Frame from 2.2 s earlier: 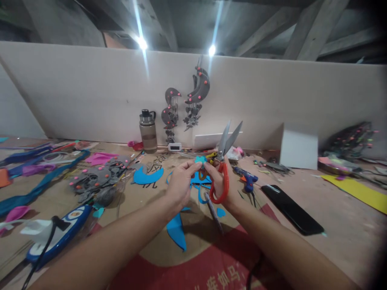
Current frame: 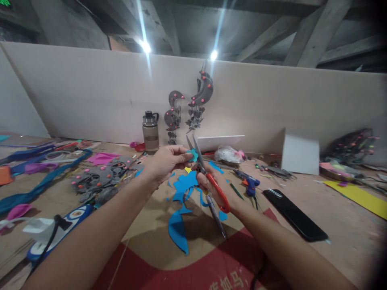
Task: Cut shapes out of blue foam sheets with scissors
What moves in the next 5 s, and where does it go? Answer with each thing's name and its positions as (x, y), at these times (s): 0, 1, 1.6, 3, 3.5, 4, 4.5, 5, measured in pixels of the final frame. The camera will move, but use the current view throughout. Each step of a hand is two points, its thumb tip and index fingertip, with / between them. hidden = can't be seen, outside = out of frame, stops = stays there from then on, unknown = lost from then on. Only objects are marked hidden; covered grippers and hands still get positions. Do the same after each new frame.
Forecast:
red-handled scissors: (204, 170) (205, 171) (204, 173) (205, 170) (203, 170) (215, 166) (228, 161) (230, 160)
small blue foam cutout: (192, 155) (195, 156) (197, 157) (194, 156) (190, 156) (197, 159) (207, 164) (207, 162)
left hand: (197, 156)/(191, 157) (198, 156)/(193, 157) (197, 158)/(195, 157) (196, 156)/(191, 157) (192, 156)/(188, 155) (200, 159)/(194, 160) (211, 165)/(202, 166) (212, 166)/(205, 166)
right hand: (196, 174)/(196, 176) (197, 173)/(200, 180) (196, 175)/(202, 181) (196, 172)/(197, 175) (197, 175)/(198, 181) unknown

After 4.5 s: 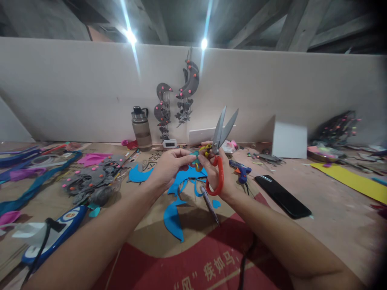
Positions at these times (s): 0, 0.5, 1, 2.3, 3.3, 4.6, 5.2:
red-handled scissors: (216, 151) (217, 151) (211, 158) (212, 161) (212, 162) (197, 164) (196, 165)
small blue foam cutout: (195, 156) (196, 154) (194, 160) (182, 165) (182, 165) (183, 145) (182, 146)
left hand: (199, 157)/(192, 159) (201, 158)/(195, 158) (199, 162)/(192, 164) (185, 165)/(181, 167) (184, 165)/(181, 167) (185, 147)/(180, 149) (183, 149)/(175, 149)
right hand: (198, 154)/(203, 147) (200, 154)/(204, 145) (197, 158)/(202, 153) (205, 160)/(204, 158) (204, 161)/(204, 158) (190, 166)/(190, 173) (190, 169)/(188, 171)

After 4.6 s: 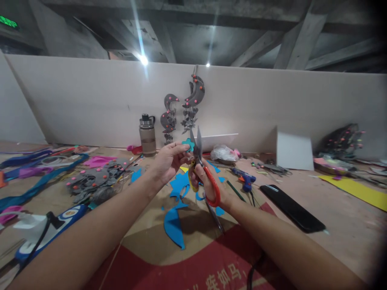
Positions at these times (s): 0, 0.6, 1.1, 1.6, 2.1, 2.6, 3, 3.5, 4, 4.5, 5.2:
red-handled scissors: (201, 164) (200, 164) (199, 164) (199, 165) (198, 164) (198, 164) (197, 166) (195, 167) (194, 169) (209, 154) (218, 149)
small blue foam cutout: (188, 145) (187, 145) (187, 147) (187, 148) (186, 148) (185, 148) (182, 148) (178, 151) (177, 152) (190, 151) (197, 156)
left hand: (190, 146)/(185, 148) (188, 148)/(181, 148) (188, 151)/(181, 150) (188, 151)/(179, 150) (188, 151)/(179, 152) (188, 151)/(180, 151) (183, 151)/(175, 150) (179, 154)/(173, 151) (177, 156)/(169, 152) (192, 152)/(185, 154) (202, 159)/(197, 157)
right hand: (194, 165)/(194, 174) (194, 167)/(191, 171) (194, 167)/(191, 171) (192, 167)/(188, 169) (191, 168)/(188, 169) (190, 169)/(188, 170) (187, 172)/(190, 173) (185, 175)/(188, 176) (183, 177)/(188, 177) (197, 155)/(200, 155) (199, 158)/(205, 145)

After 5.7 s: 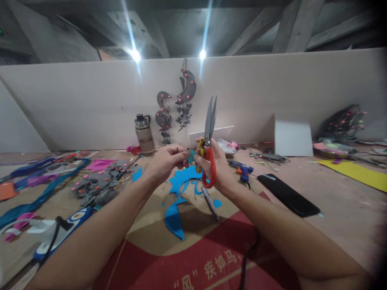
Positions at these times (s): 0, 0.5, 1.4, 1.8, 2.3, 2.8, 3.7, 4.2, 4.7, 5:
red-handled scissors: (208, 144) (208, 146) (200, 150) (209, 147) (200, 151) (202, 150) (198, 152) (189, 158) stops
small blue foam cutout: (191, 155) (192, 155) (177, 141) (191, 151) (189, 158) (189, 159) (177, 145) (170, 142) stops
left hand: (192, 152)/(187, 159) (194, 154)/(189, 161) (177, 139)/(174, 143) (193, 151)/(188, 155) (192, 157)/(186, 162) (190, 161)/(186, 163) (179, 143)/(176, 145) (171, 142)/(167, 145) stops
right hand: (191, 156)/(197, 142) (193, 155)/(198, 145) (187, 155)/(190, 150) (193, 152)/(199, 147) (189, 160)/(191, 150) (188, 158)/(192, 150) (187, 157)/(188, 153) (182, 163)/(181, 163) stops

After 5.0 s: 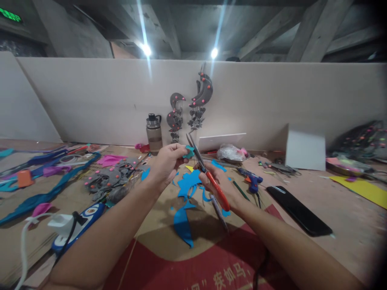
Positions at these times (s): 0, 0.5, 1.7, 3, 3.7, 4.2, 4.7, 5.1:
red-handled scissors: (204, 169) (205, 168) (206, 166) (204, 169) (206, 167) (206, 167) (207, 166) (226, 156)
small blue foam cutout: (190, 151) (190, 152) (189, 152) (188, 153) (193, 152) (193, 152) (195, 153) (205, 157)
left hand: (191, 151)/(185, 154) (192, 151)/(186, 154) (192, 151)/(185, 153) (191, 152)/(183, 155) (195, 153)/(189, 156) (195, 153)/(189, 156) (198, 152)/(192, 156) (206, 156)/(200, 158)
right hand: (197, 174)/(196, 173) (197, 175)/(198, 177) (201, 171)/(199, 175) (196, 176)/(200, 179) (199, 172)/(195, 171) (198, 173)/(197, 173) (202, 169)/(205, 176) (209, 161)/(215, 152)

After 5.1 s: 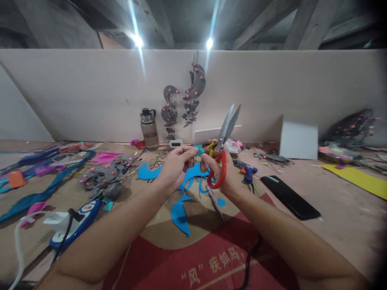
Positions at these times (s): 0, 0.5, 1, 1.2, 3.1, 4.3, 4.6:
red-handled scissors: (220, 148) (212, 148) (216, 146) (216, 148) (209, 179) (213, 170) (213, 170)
small blue foam cutout: (199, 150) (200, 158) (194, 153) (194, 150) (173, 169) (183, 175) (201, 173)
left hand: (200, 149)/(194, 151) (199, 158)/(198, 158) (198, 151)/(190, 154) (196, 147)/(190, 150) (174, 170)/(170, 170) (188, 177)/(186, 177) (204, 176)/(202, 176)
right hand: (203, 154)/(209, 144) (199, 157)/(204, 148) (204, 150)/(207, 145) (202, 152)/(207, 148) (205, 179)/(209, 174) (201, 178)/(206, 167) (202, 180)/(207, 167)

